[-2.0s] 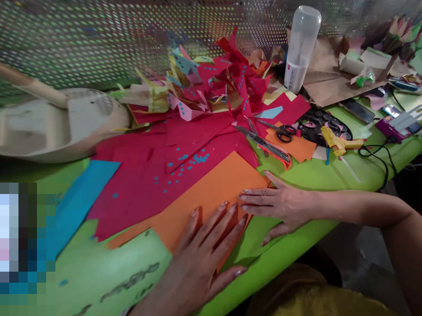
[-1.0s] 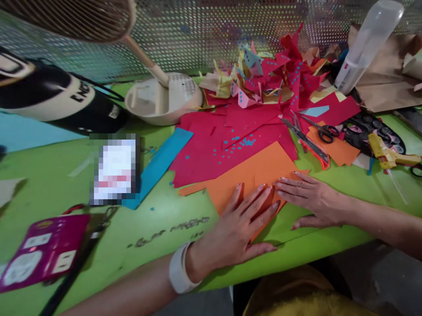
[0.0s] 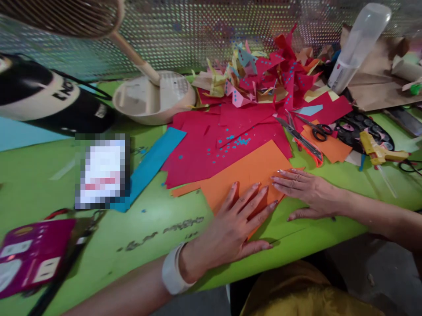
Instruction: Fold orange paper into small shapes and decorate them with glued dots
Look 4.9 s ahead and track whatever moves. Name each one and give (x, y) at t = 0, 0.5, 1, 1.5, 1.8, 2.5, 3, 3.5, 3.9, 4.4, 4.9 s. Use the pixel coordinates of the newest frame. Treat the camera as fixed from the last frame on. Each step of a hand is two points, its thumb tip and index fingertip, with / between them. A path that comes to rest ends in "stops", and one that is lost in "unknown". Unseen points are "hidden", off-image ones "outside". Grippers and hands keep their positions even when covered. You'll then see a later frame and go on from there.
large orange paper sheet: (247, 178) (249, 177) (252, 177) (253, 173) (254, 173) (253, 179) (252, 179) (255, 170) (261, 160) (266, 165) (264, 170)
left hand: (268, 246)/(277, 204) (268, 238)/(277, 200) (272, 235)/(277, 195) (272, 228)/(276, 192) (285, 220)/(284, 183) (266, 257)/(268, 208) (243, 283)/(255, 229) (231, 214)/(240, 175) (225, 153)/(213, 125) (255, 177)/(246, 167) (245, 176)/(242, 161)
right hand: (290, 221)/(272, 186) (285, 200)/(280, 167) (290, 174)/(285, 157) (292, 180)/(278, 166) (289, 180)/(277, 169) (289, 179)/(275, 169) (284, 178)/(277, 168) (276, 178)/(276, 159) (283, 156)/(294, 146) (285, 160)/(287, 152) (284, 164)/(280, 155)

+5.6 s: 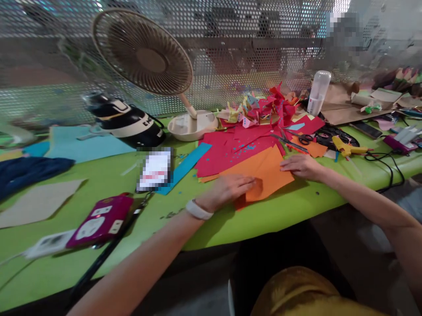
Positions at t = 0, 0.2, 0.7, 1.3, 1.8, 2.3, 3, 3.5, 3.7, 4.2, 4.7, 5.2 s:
large orange paper sheet: (267, 173) (265, 174) (262, 168) (263, 167) (254, 169) (253, 170) (253, 169) (254, 169) (255, 170) (257, 172) (255, 173) (262, 170)
left hand: (244, 186)/(258, 185) (248, 196)/(255, 189) (254, 175)/(250, 175) (253, 172)/(249, 167) (269, 205)/(273, 176) (269, 206)/(272, 177) (270, 207)/(273, 178) (270, 205)/(272, 178) (257, 208)/(262, 181) (248, 213)/(251, 183) (246, 217)/(250, 184) (256, 190)/(250, 180)
right hand: (288, 168)/(279, 172) (289, 181)/(280, 177) (280, 166)/(288, 169) (280, 166)/(284, 166) (279, 167)/(284, 167) (278, 168)/(283, 167) (272, 184)/(268, 170) (274, 201)/(271, 172) (281, 196)/(276, 170) (272, 164)/(279, 165) (271, 181)/(282, 179) (283, 169)/(295, 171)

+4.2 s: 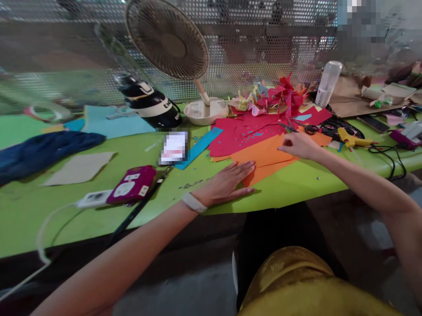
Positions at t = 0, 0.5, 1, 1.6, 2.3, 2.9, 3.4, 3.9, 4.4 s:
orange utility knife: (301, 136) (301, 136) (301, 136) (301, 136) (298, 135) (304, 141) (311, 153) (311, 156) (307, 158)
left hand: (254, 191)/(257, 167) (251, 195)/(256, 167) (262, 171)/(257, 164) (282, 164)/(262, 172) (274, 172)/(274, 155) (275, 183)/(281, 158) (277, 180)/(280, 157) (277, 179)/(279, 158) unknown
right hand: (278, 150)/(284, 152) (276, 166)/(286, 165) (288, 156)/(299, 159) (280, 163)/(291, 163) (294, 134)/(299, 128) (307, 143)/(305, 141) (312, 155)/(308, 153) (313, 156)/(306, 154) (311, 158)/(304, 156)

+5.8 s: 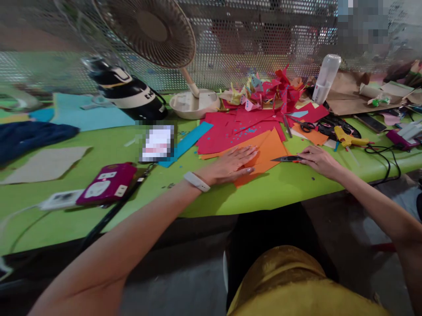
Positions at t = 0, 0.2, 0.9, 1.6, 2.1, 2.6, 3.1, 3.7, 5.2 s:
orange utility knife: (294, 159) (292, 157) (283, 160) (276, 163) (273, 163) (269, 168) (311, 149) hidden (316, 152)
orange paper offcut: hidden hidden hidden hidden hidden hidden hidden (264, 134) (296, 124)
right hand: (300, 160)/(293, 157) (297, 160)/(290, 157) (288, 162)/(281, 159) (282, 164)/(275, 160) (279, 164)/(273, 161) (280, 168)/(272, 165) (315, 150)/(311, 148) (274, 139)/(279, 145) (311, 129)/(310, 130)

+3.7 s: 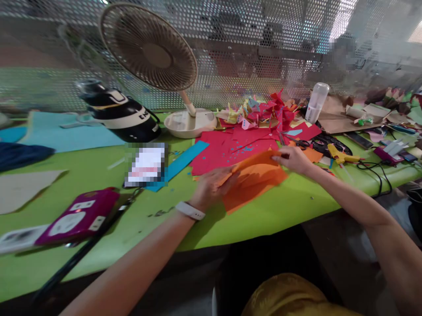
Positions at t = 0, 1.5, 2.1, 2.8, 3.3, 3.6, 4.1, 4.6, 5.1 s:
large orange paper sheet: (251, 171) (252, 173) (254, 173) (255, 172) (257, 167) (249, 171) (238, 162) (252, 170) (254, 170)
orange paper offcut: (265, 157) (293, 143) stops
left hand: (238, 176)/(241, 168) (238, 177)/(238, 159) (238, 176)/(240, 162) (241, 178)/(244, 168) (240, 173)/(242, 163) (241, 172)/(240, 177) (242, 167)/(244, 172) (254, 189)/(257, 185) (256, 185)/(255, 188)
right hand: (271, 158)/(276, 163) (306, 146)/(305, 146) unknown

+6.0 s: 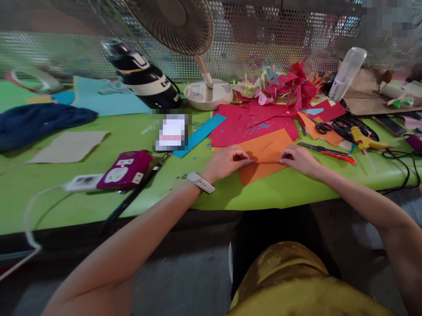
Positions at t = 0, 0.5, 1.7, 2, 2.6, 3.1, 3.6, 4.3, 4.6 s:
left hand: (255, 160)/(248, 163) (244, 158)/(238, 161) (284, 190)/(276, 160) (283, 190)/(275, 160) (289, 191)/(282, 159) unknown
right hand: (279, 161)/(281, 162) (279, 161)/(281, 162) (284, 162)/(286, 163) (296, 160)/(298, 162) (304, 160)/(306, 162) (296, 159)/(298, 160) stops

